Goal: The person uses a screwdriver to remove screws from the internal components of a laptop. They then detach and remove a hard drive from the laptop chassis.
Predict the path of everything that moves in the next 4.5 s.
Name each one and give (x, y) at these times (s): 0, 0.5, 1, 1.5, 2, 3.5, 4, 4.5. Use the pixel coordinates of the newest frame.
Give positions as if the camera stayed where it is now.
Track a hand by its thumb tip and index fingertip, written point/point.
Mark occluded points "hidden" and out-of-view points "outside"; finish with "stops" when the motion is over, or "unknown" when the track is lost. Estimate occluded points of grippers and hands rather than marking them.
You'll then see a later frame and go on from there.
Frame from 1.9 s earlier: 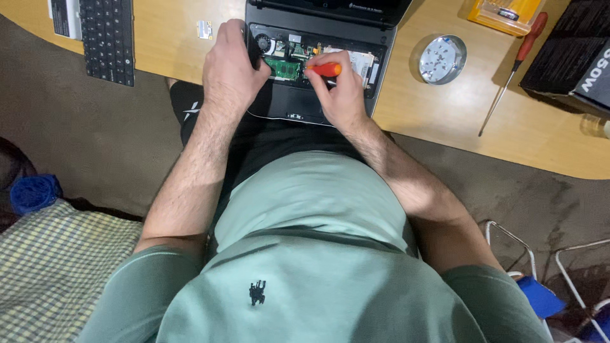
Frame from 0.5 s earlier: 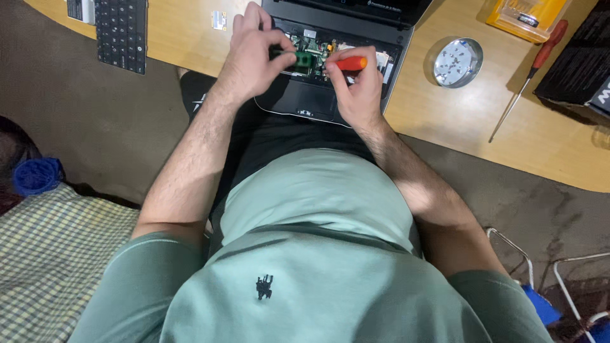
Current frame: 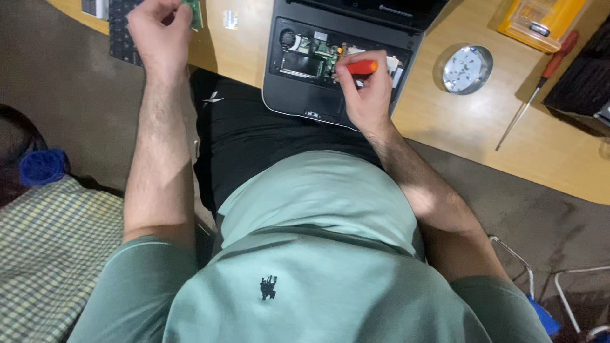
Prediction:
small orange-handled screwdriver: (359, 67) (359, 68) (360, 68) (359, 68) (383, 71) (424, 98) (421, 98) (427, 91)
green RAM module: (194, 13) outside outside hidden hidden outside stops
small silver wireless card: (231, 19) (231, 19) (231, 19) outside hidden hidden hidden hidden
left hand: (187, 6)/(194, 8) outside/(177, 1) outside (226, 6)/(213, 10) outside (314, 80)/(309, 76) (324, 81)/(311, 77) (337, 82)/(325, 76)
right hand: (342, 66)/(354, 63) (340, 66)/(352, 61) (340, 65)/(351, 61) (338, 66)/(350, 62) (364, 67)/(376, 65) (407, 101)/(426, 79) (411, 97)/(422, 82) (423, 100)/(438, 89)

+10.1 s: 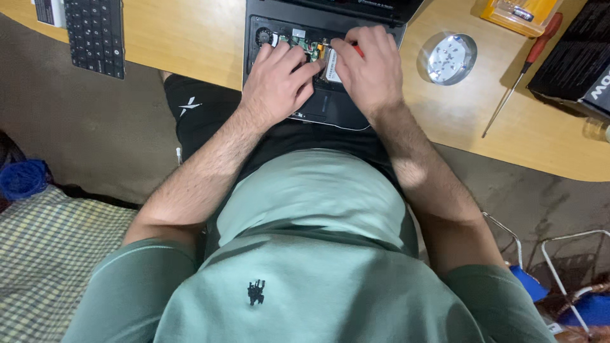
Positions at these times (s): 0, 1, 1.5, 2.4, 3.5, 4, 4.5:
small orange-handled screwdriver: (356, 50) (356, 49) (357, 49) (353, 64) (340, 78) (337, 84) (328, 76)
right hand: (339, 51)/(336, 41) (340, 49)/(334, 41) (339, 48)/(334, 41) (337, 60)/(332, 49) (332, 79)/(334, 68) (335, 84)/(333, 73) (326, 75)/(325, 63)

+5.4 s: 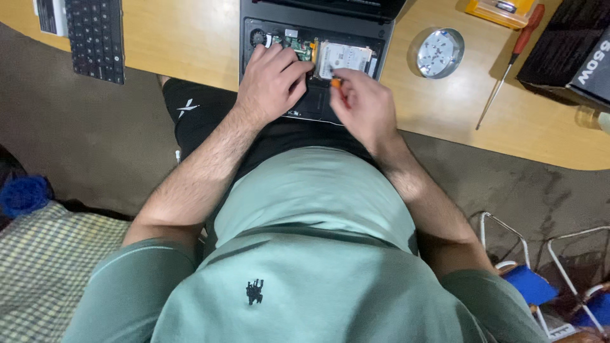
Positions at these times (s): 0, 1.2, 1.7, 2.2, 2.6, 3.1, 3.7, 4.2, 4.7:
small orange-handled screwdriver: (336, 84) hidden hidden hidden hidden hidden (405, 86) stops
laptop hard drive: (344, 60) (347, 68) (348, 64) (346, 65) (347, 64) (360, 68) (361, 94) (358, 98) (355, 101)
left hand: (303, 72)/(309, 65) (302, 72)/(313, 63) (302, 71)/(313, 63) (301, 70)/(311, 63) (302, 69)/(309, 63) (302, 69)/(303, 64) (332, 74)/(331, 63) (323, 77)/(326, 72) (339, 120)/(326, 57)
right hand: (335, 89)/(334, 71) (368, 58)/(380, 77) (368, 58)/(378, 77) (374, 57)/(375, 78) (355, 59)/(366, 72) (375, 65)/(370, 59) (376, 94)/(376, 86) (373, 100)/(376, 91) (376, 99)/(373, 97)

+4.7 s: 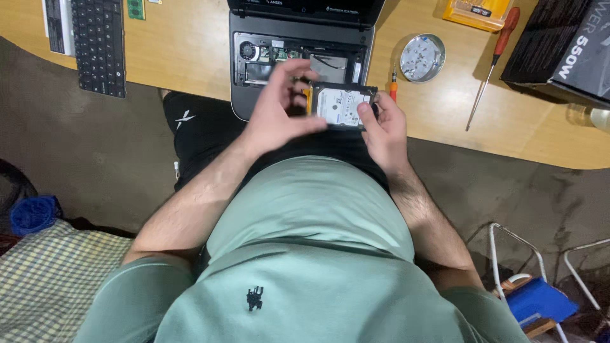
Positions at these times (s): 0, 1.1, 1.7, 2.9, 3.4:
laptop hard drive: (341, 107) (206, 8) (189, 9) stops
left hand: (325, 124)/(309, 65) (210, 18)/outside (233, 23)/(190, 3) (243, 68)/(226, 41) (272, 81)/(262, 64)
right hand: (361, 104)/(358, 103) (332, 135)/(331, 121) (350, 139)/(351, 145) (391, 102)/(394, 98) (383, 97)/(389, 92)

